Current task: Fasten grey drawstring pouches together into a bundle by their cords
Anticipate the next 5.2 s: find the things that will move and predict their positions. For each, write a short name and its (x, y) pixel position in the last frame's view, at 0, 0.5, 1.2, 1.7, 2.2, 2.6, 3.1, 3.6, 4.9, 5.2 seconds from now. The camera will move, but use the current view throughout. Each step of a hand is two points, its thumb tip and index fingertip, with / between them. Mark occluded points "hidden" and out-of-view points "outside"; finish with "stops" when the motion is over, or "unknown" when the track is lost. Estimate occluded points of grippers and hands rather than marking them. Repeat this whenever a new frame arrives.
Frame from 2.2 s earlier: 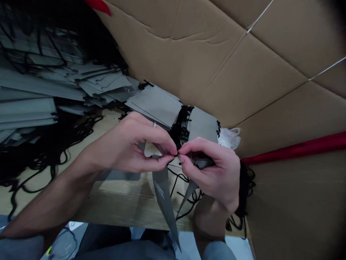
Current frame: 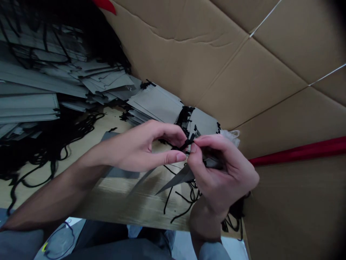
grey drawstring pouch: (142, 179) (116, 185) (109, 182) (111, 185) (110, 186) (113, 184) (118, 178) (127, 164) (123, 147) (123, 147)
grey drawstring pouch: (181, 178) (189, 190) (187, 190) (183, 193) (186, 188) (185, 185) (185, 177) (185, 183) (182, 179) (181, 180)
left hand: (188, 155)/(185, 155) (170, 150)/(167, 165) (176, 154)/(166, 168) (178, 153)/(158, 166) (179, 145)/(161, 162) (181, 145)/(168, 159) (183, 143)/(179, 154) (179, 140)/(187, 149) (175, 139)/(183, 145) (174, 140)/(182, 146)
right hand: (194, 147)/(192, 148) (177, 158)/(180, 155) (176, 164)/(184, 156) (175, 161)/(185, 156) (185, 153)/(190, 147) (187, 149)/(191, 148) (230, 130)/(207, 138) (209, 132)/(197, 134) (209, 131)/(200, 132) (208, 131)/(199, 133)

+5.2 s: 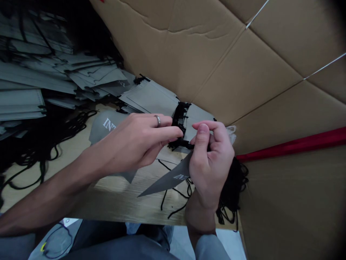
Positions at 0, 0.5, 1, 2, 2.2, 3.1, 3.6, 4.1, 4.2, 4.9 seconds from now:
grey drawstring pouch: (112, 144) (113, 145) (113, 144) (111, 140) (109, 144) (114, 170) (113, 173) (115, 165) (115, 165) (111, 144)
grey drawstring pouch: (175, 177) (174, 178) (178, 178) (190, 191) (184, 184) (182, 188) (180, 181) (176, 172) (175, 172) (169, 176)
left hand: (167, 136)/(176, 142) (169, 135)/(176, 142) (168, 134)/(176, 142) (171, 139)/(167, 151) (170, 139)/(165, 153) (171, 137)/(167, 150) (166, 134)/(158, 148) (169, 139)/(169, 151) (170, 138)/(172, 150) (169, 137)/(176, 145)
right hand: (202, 126)/(193, 128) (202, 126)/(193, 129) (201, 126)/(191, 129) (173, 150)/(177, 137) (174, 147)/(177, 141) (180, 142)/(184, 142) (185, 136)/(187, 137) (199, 126)/(196, 128) (200, 125)/(196, 128) (204, 122)/(199, 127)

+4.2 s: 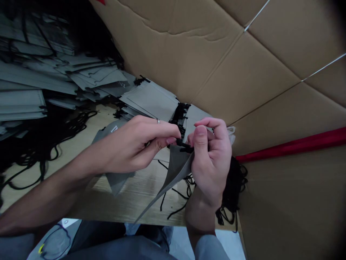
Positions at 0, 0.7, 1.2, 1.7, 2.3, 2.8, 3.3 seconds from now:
grey drawstring pouch: (116, 165) (112, 144) (112, 144) (125, 158) (118, 157) (127, 156) (117, 158)
grey drawstring pouch: (175, 172) (169, 176) (169, 176) (183, 184) (174, 173) (170, 177) (163, 179)
left hand: (169, 138)/(172, 150) (169, 137)/(175, 145) (170, 138)/(175, 147) (154, 122)/(154, 120) (128, 110)/(134, 109) (110, 130)/(114, 132) (92, 162)/(82, 165)
right hand: (199, 125)/(196, 129) (203, 123)/(199, 127) (202, 122)/(197, 126) (164, 143)/(166, 137) (165, 136)/(167, 132) (150, 139)/(157, 129) (145, 147)/(148, 141)

